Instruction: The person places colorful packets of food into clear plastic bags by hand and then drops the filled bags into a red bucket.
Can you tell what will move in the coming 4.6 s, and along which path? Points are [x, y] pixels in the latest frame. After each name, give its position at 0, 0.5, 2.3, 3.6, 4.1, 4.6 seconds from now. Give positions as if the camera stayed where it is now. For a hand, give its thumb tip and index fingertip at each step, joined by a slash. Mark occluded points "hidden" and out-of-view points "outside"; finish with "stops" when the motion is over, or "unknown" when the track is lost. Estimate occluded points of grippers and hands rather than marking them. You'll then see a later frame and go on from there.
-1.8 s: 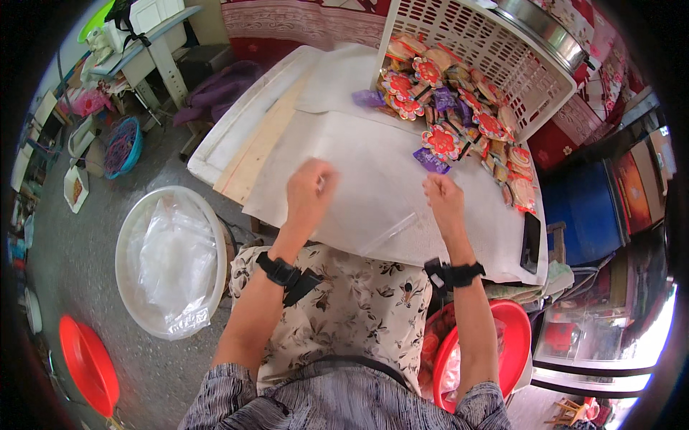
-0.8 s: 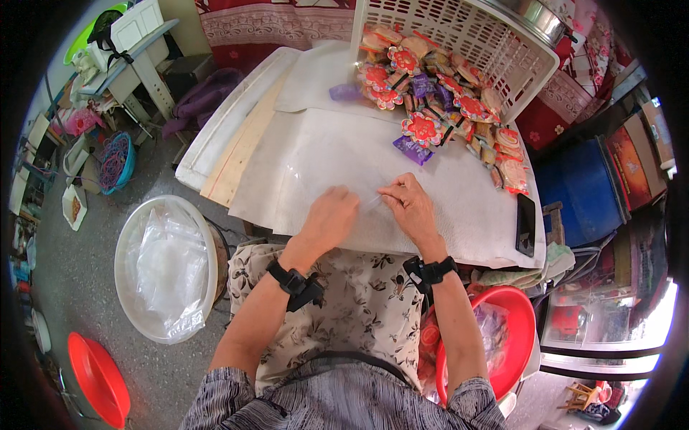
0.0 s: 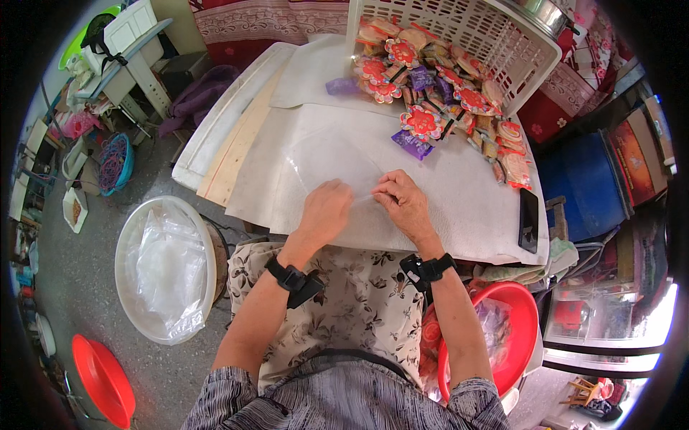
clear plastic zip bag: [334, 168] [339, 167] [355, 171] [361, 175] [357, 171] [354, 164]
red flower-shaped packet: [421, 123] [421, 123] [442, 188] [367, 174] [357, 166] [348, 147]
left hand: [347, 196]/[345, 199] [352, 198]/[348, 199] [329, 206]/[330, 203] [359, 217]/[365, 204] [350, 216]/[353, 205] [351, 212]/[354, 201]
right hand: [379, 197]/[377, 192] [381, 193]/[385, 192] [460, 175]/[461, 175] [387, 199]/[382, 196] [369, 209]/[358, 180] [349, 167]/[347, 153]

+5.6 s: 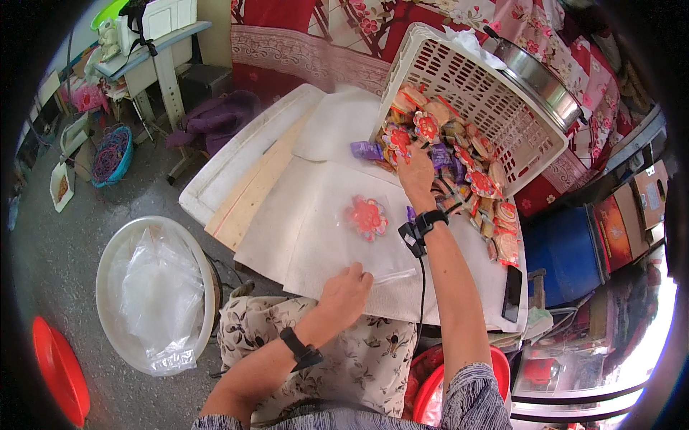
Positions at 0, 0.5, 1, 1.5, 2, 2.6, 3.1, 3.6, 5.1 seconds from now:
clear plastic zip bag: [371, 242] [369, 241] [372, 246] [371, 246] [371, 248] [377, 257] [387, 303] [443, 359] [447, 399]
red flower-shaped packet: [366, 217] [366, 217] [366, 217] [366, 217] [361, 226] [361, 227] [371, 285] [437, 340] [439, 401]
red flower-shaped packet: [398, 141] [394, 149] [431, 242] [402, 299] [386, 271] [389, 273] [420, 325] [463, 370] hidden
left hand: [360, 290]/[362, 284] [360, 292]/[362, 286] [360, 285]/[358, 285] [366, 288]/[365, 286] [370, 299]/[373, 293] [361, 302]/[362, 297] [383, 343]/[385, 342] [361, 285]/[356, 284] [357, 281]/[354, 280]
right hand: [397, 156]/[409, 150] [394, 142]/[404, 142] [451, 239]/[450, 250] [419, 294]/[411, 303] [399, 276]/[392, 278] [410, 301]/[402, 297] [409, 322]/[402, 314] [463, 372]/[457, 370] [459, 382]/[457, 379]

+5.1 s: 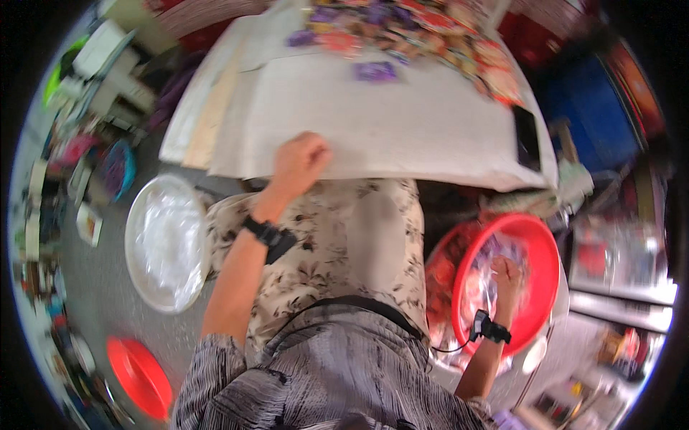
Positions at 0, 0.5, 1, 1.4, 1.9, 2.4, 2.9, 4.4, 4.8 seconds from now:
clear plastic zip bag: hidden hidden [182, 229] [180, 229] [165, 228] [288, 134] [323, 134] [323, 125] [294, 126]
left hand: [328, 152]/[324, 151] [236, 183]/[232, 182] [178, 250]/[174, 246] [163, 243]/[153, 237] [136, 213]/[139, 211] [239, 124]/[247, 121] [299, 108]/[297, 97] [266, 95]/[272, 101] [241, 103]/[244, 106]
right hand: [500, 262]/[497, 259] [416, 139]/[420, 123] [412, 143]/[418, 123] [414, 145]/[419, 124] [413, 148]/[418, 127] [400, 129]/[400, 120] [348, 83]/[346, 87] [332, 71]/[333, 79] [310, 139]/[298, 116]

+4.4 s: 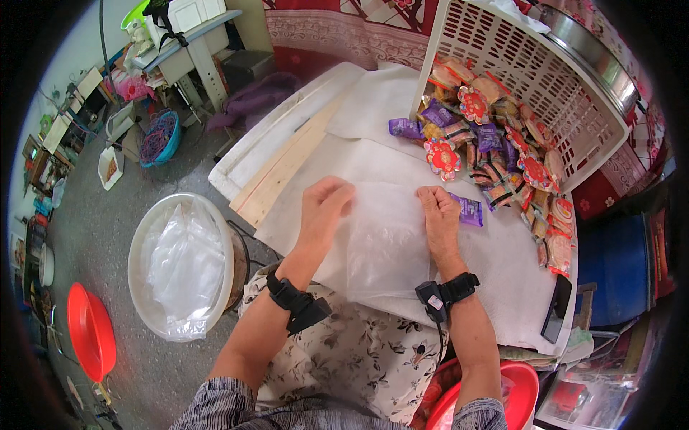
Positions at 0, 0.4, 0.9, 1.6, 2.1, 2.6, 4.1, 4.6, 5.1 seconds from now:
clear plastic zip bag: [388, 239] [357, 223] [353, 218] [368, 212] [373, 212] [353, 195] [390, 188] [393, 198] [392, 197]
red flower-shaped packet: [442, 158] [442, 158] [442, 158] [442, 158] [442, 158] [442, 158] [442, 158] [441, 153] [454, 211]
left hand: [350, 187]/[352, 195] [316, 174]/[318, 179] [311, 176]/[311, 178] [371, 227]/[372, 220] [374, 261]/[370, 253] [369, 221]/[366, 226] [366, 233]/[369, 226] [365, 239]/[370, 234] [369, 240]/[369, 234]
right hand: [422, 188]/[417, 194] [376, 261]/[376, 233] [366, 267]/[369, 261] [396, 216]/[396, 200] [407, 205]/[410, 191] [400, 202]/[400, 211] [446, 219]/[452, 208] [434, 170]/[455, 153] [469, 213]/[465, 223]

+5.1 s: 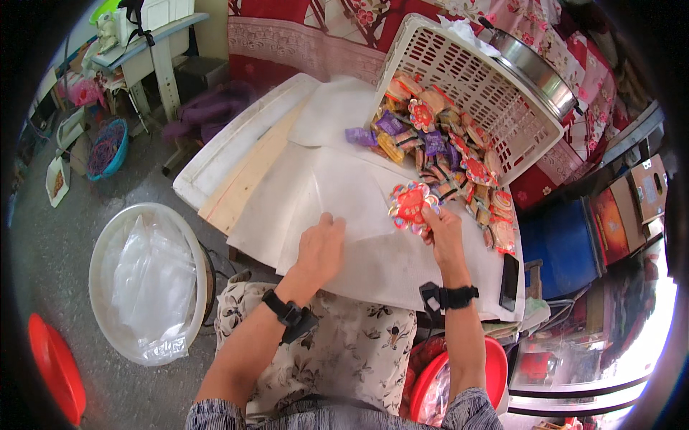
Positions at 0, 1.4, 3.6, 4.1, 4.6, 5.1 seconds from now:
clear plastic zip bag: [353, 199] [372, 216] stops
red flower-shaped packet: [412, 206] [368, 209] [363, 196] stops
red flower-shaped packet: [478, 171] [478, 171] [420, 264] [405, 260] [400, 276] [393, 270]
left hand: [336, 238]/[336, 233] [357, 253]/[359, 245] [355, 249]/[352, 250] [357, 244]/[351, 246] [356, 244]/[351, 245] [358, 249]/[356, 250]
right hand: [424, 208]/[420, 217] [372, 249]/[367, 237] [428, 269]/[444, 259] [417, 259]/[428, 244] [402, 276]/[412, 262] [413, 272]/[414, 276]

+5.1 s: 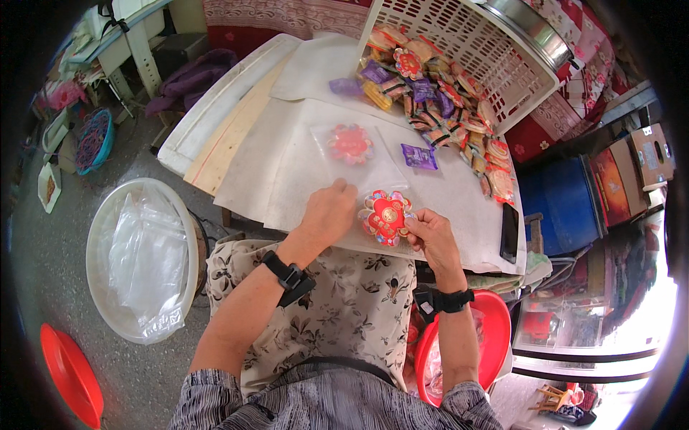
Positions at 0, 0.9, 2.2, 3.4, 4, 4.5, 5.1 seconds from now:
clear plastic zip bag: [357, 163] [363, 163] [396, 252] [446, 364] hidden hidden hidden
red flower-shaped packet: [350, 144] [352, 146] [383, 232] [445, 358] hidden hidden hidden
red flower-shaped packet: [386, 216] [375, 180] [439, 278] [457, 371] hidden hidden hidden
left hand: [349, 199]/[347, 199] [357, 219]/[355, 209] [351, 212]/[346, 212] [345, 209]/[340, 210] [358, 221]/[346, 218] [318, 198]/[311, 193] [151, 256]/[141, 251]
right hand: [408, 219]/[409, 224] [392, 197]/[384, 199] [422, 267]/[411, 269] [454, 372]/[452, 368] [431, 209]/[435, 196] [401, 201]/[417, 180] [400, 200]/[415, 180]

